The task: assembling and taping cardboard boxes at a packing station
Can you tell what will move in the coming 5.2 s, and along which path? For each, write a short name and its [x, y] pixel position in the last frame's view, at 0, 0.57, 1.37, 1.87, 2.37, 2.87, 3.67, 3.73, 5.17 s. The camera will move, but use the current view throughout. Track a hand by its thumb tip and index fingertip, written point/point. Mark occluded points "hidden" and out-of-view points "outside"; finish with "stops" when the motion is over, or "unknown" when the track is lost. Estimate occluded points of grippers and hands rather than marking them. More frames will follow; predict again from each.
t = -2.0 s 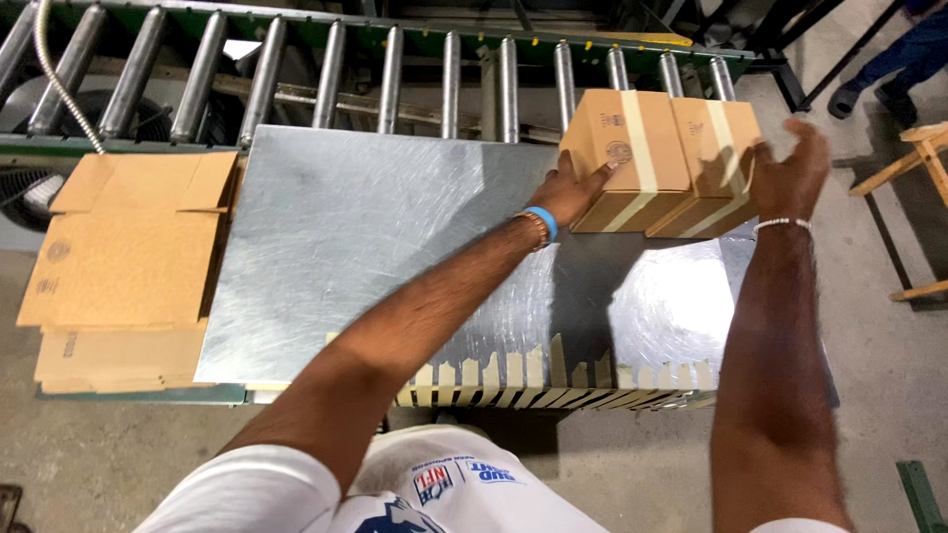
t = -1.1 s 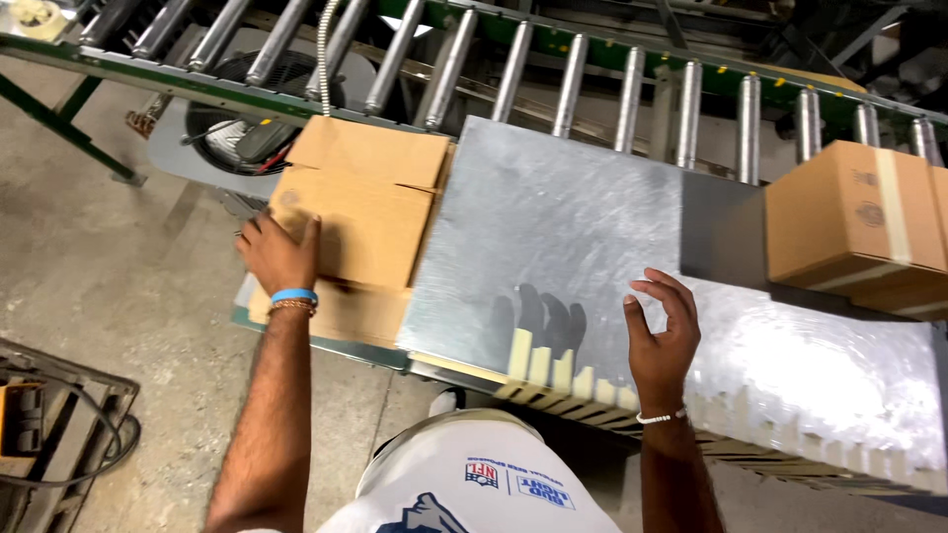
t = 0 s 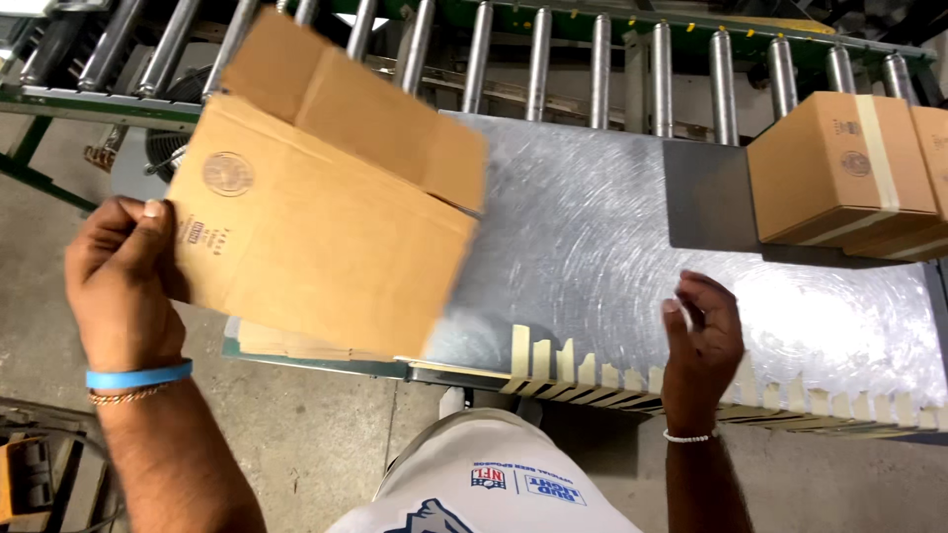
brown cardboard box: [329, 200] [578, 267] [603, 182] [581, 199] [575, 214] [570, 213] [575, 213] stops
left hand: [170, 206]/[167, 237] [450, 206]/[459, 223] [517, 160]/[471, 128] [545, 182]/[506, 121] [484, 155]/[522, 140] [532, 208]/[540, 156] [521, 341]/[510, 309] [520, 344]/[511, 308] [508, 331]/[503, 317]
right hand: [672, 299]/[681, 289] [723, 243]/[761, 211] [698, 194]/[711, 195] [628, 181]/[610, 181] [585, 205]/[666, 137] [585, 198]/[599, 156] [596, 197]/[583, 157] stops

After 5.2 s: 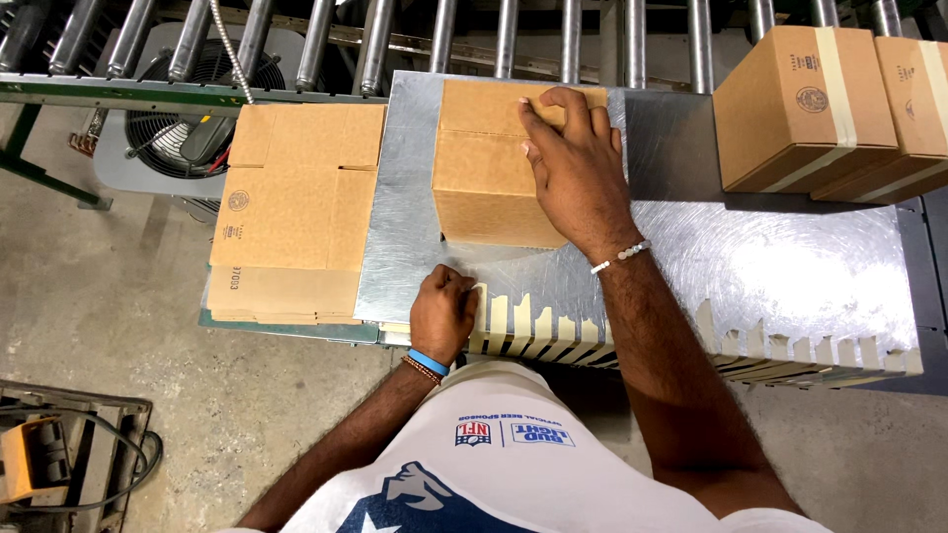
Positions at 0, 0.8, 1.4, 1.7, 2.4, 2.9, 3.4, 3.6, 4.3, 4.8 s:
brown cardboard box: [511, 160] [507, 159] [511, 163] [510, 164] [521, 183] [517, 180] [517, 165] [516, 161] stops
strip of masking tape: [478, 315] [474, 325] [464, 381] [444, 401] [434, 240] [483, 180] [500, 156] [471, 153] [488, 131] [504, 124]
left hand: [475, 292]/[471, 279] [481, 328]/[473, 319] [448, 402]/[453, 398] [437, 408]/[441, 402] [478, 159]/[473, 128] [510, 121]/[556, 88] [494, 198]/[499, 166] [443, 199]/[444, 188] [415, 110]/[416, 107] [442, 117]/[439, 111]
right hand: [534, 149]/[521, 109] [532, 150]/[520, 106] [535, 146]/[519, 105] [546, 151]/[509, 112] [537, 129]/[519, 106] [528, 128]/[519, 95] [542, 105]/[551, 109] [551, 95]/[559, 103] [571, 95]/[585, 92] [566, 95]/[583, 91]

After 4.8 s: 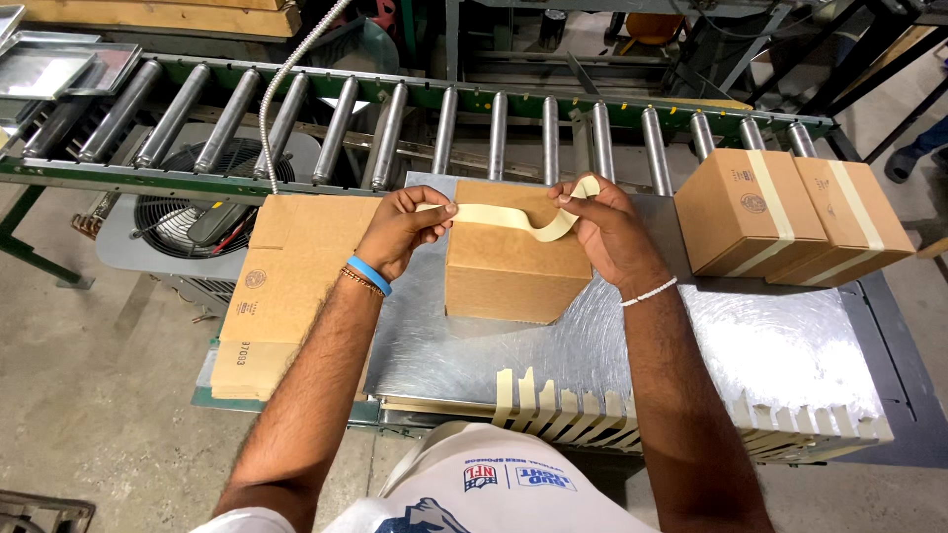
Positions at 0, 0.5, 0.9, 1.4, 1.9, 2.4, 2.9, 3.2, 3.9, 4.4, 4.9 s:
strip of masking tape: [514, 219] [509, 221] [508, 225] [511, 226] [514, 228] [531, 225] [551, 206] [540, 224] [528, 227] [516, 223] [533, 226]
left hand: [454, 212]/[450, 207] [454, 205]/[449, 203] [457, 208]/[448, 207] [446, 206]/[445, 216] [439, 237]/[426, 239] [486, 251]/[484, 204] [485, 251]/[482, 207] [484, 252]/[483, 208] [486, 251]/[484, 207] [571, 282]/[573, 220] [554, 266]/[530, 214]
right hand: [561, 198]/[574, 195] [554, 199]/[565, 196] [552, 200]/[562, 196] [551, 202]/[561, 196] [553, 200]/[563, 197] [596, 182]/[594, 188] [640, 183]/[645, 191] [628, 219]/[628, 230] [608, 235]/[605, 248] [584, 244]/[578, 256] [586, 243]/[580, 254]

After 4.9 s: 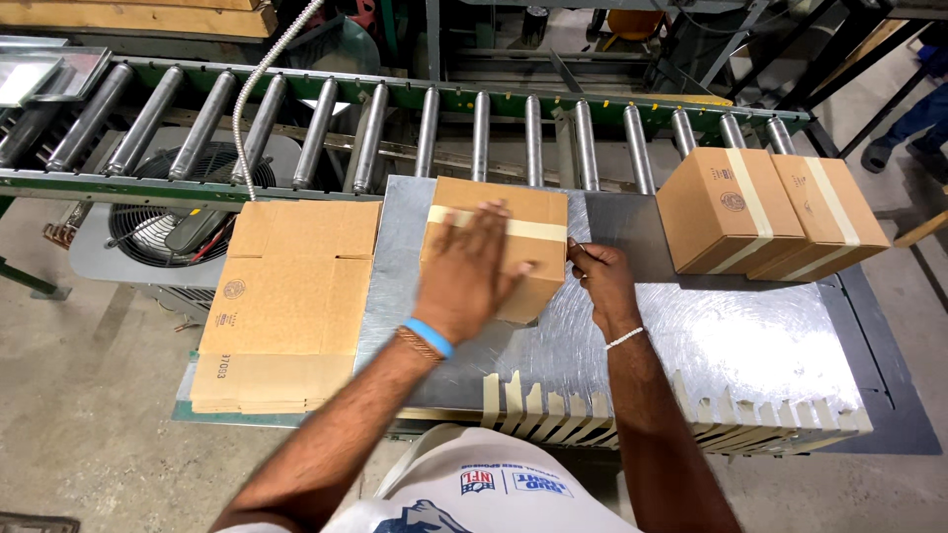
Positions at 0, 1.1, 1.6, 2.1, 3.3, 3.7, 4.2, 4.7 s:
brown cardboard box: [496, 246] [498, 246] [495, 246] [486, 255] [480, 265] stops
strip of masking tape: [515, 228] [506, 223] [497, 221] hidden hidden hidden hidden hidden
left hand: [536, 269]/[511, 217] [462, 242]/[439, 200] [463, 222]/[439, 212] [397, 266]/[410, 266] [428, 261]/[412, 229] [469, 260]/[444, 240] [446, 248]/[411, 199] [449, 289]/[439, 260]
right hand: [569, 243]/[563, 254] [571, 255]/[552, 258] [585, 228]/[558, 223] [590, 286]/[563, 273] [544, 266]/[550, 258] [507, 254]/[526, 231] [492, 271]/[511, 228] [502, 256]/[498, 228]

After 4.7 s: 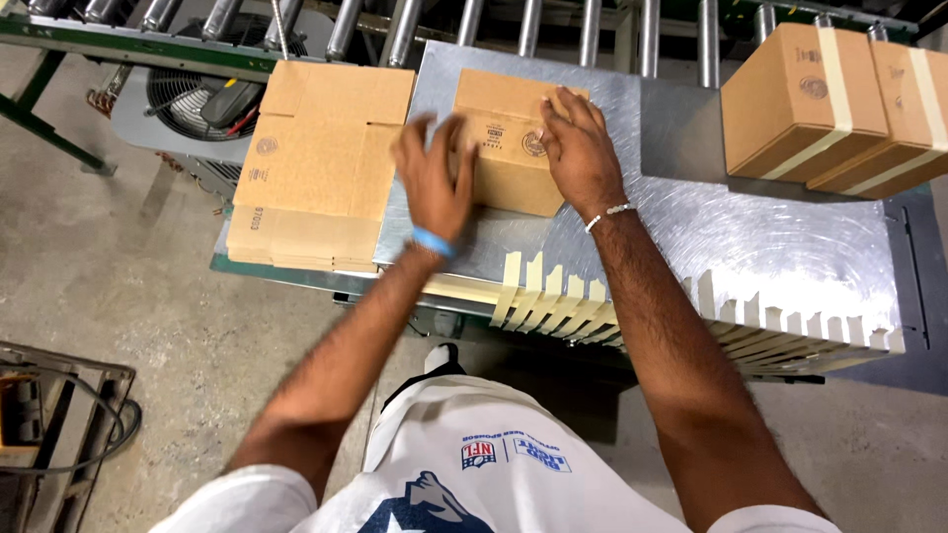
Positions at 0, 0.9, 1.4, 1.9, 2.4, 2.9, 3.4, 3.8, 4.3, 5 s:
strip of masking tape: [510, 286] [511, 286] [508, 303] [487, 330] [471, 304] [468, 255] [547, 146] [553, 130] [530, 111] [511, 117]
left hand: [482, 151]/[475, 121] [502, 328]/[495, 315] [495, 343]/[491, 343] [468, 374]/[467, 374] [444, 321]/[438, 326] [482, 242]/[470, 232] [526, 134]/[528, 118] [513, 94]/[513, 86] [474, 83]/[488, 73] [443, 105]/[446, 102]
right hand: [541, 130]/[540, 100] [555, 129]/[548, 103] [553, 128]/[546, 104] [553, 131]/[536, 113] [561, 140]/[522, 98] [548, 138]/[537, 102] [594, 82]/[530, 91] [563, 122]/[530, 138] [565, 134]/[558, 138] [558, 124]/[577, 142]

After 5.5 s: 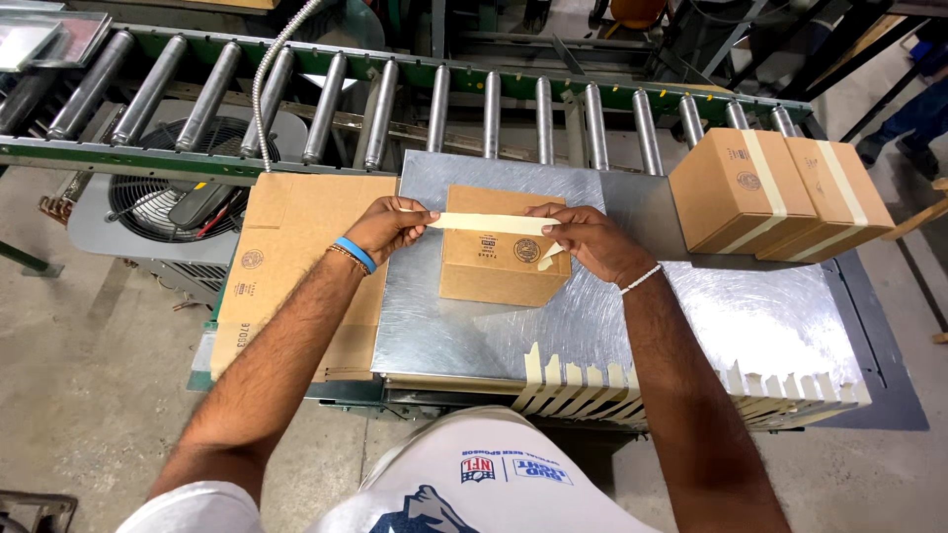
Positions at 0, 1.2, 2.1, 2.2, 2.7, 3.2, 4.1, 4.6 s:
strip of masking tape: [496, 224] [507, 221] [514, 226] stops
left hand: [437, 217]/[430, 219] [475, 239]/[471, 200] [474, 244]/[471, 205] [472, 244]/[470, 205] [485, 246]/[498, 202] [563, 276]/[533, 225] [493, 254]/[463, 211] [491, 251]/[469, 203]
right hand: [545, 232]/[565, 244] [550, 228]/[554, 235] [575, 227]/[582, 248] [574, 228]/[581, 248] [567, 230]/[573, 255] [567, 229]/[571, 254] [554, 258]/[556, 282] [548, 282]/[577, 196]

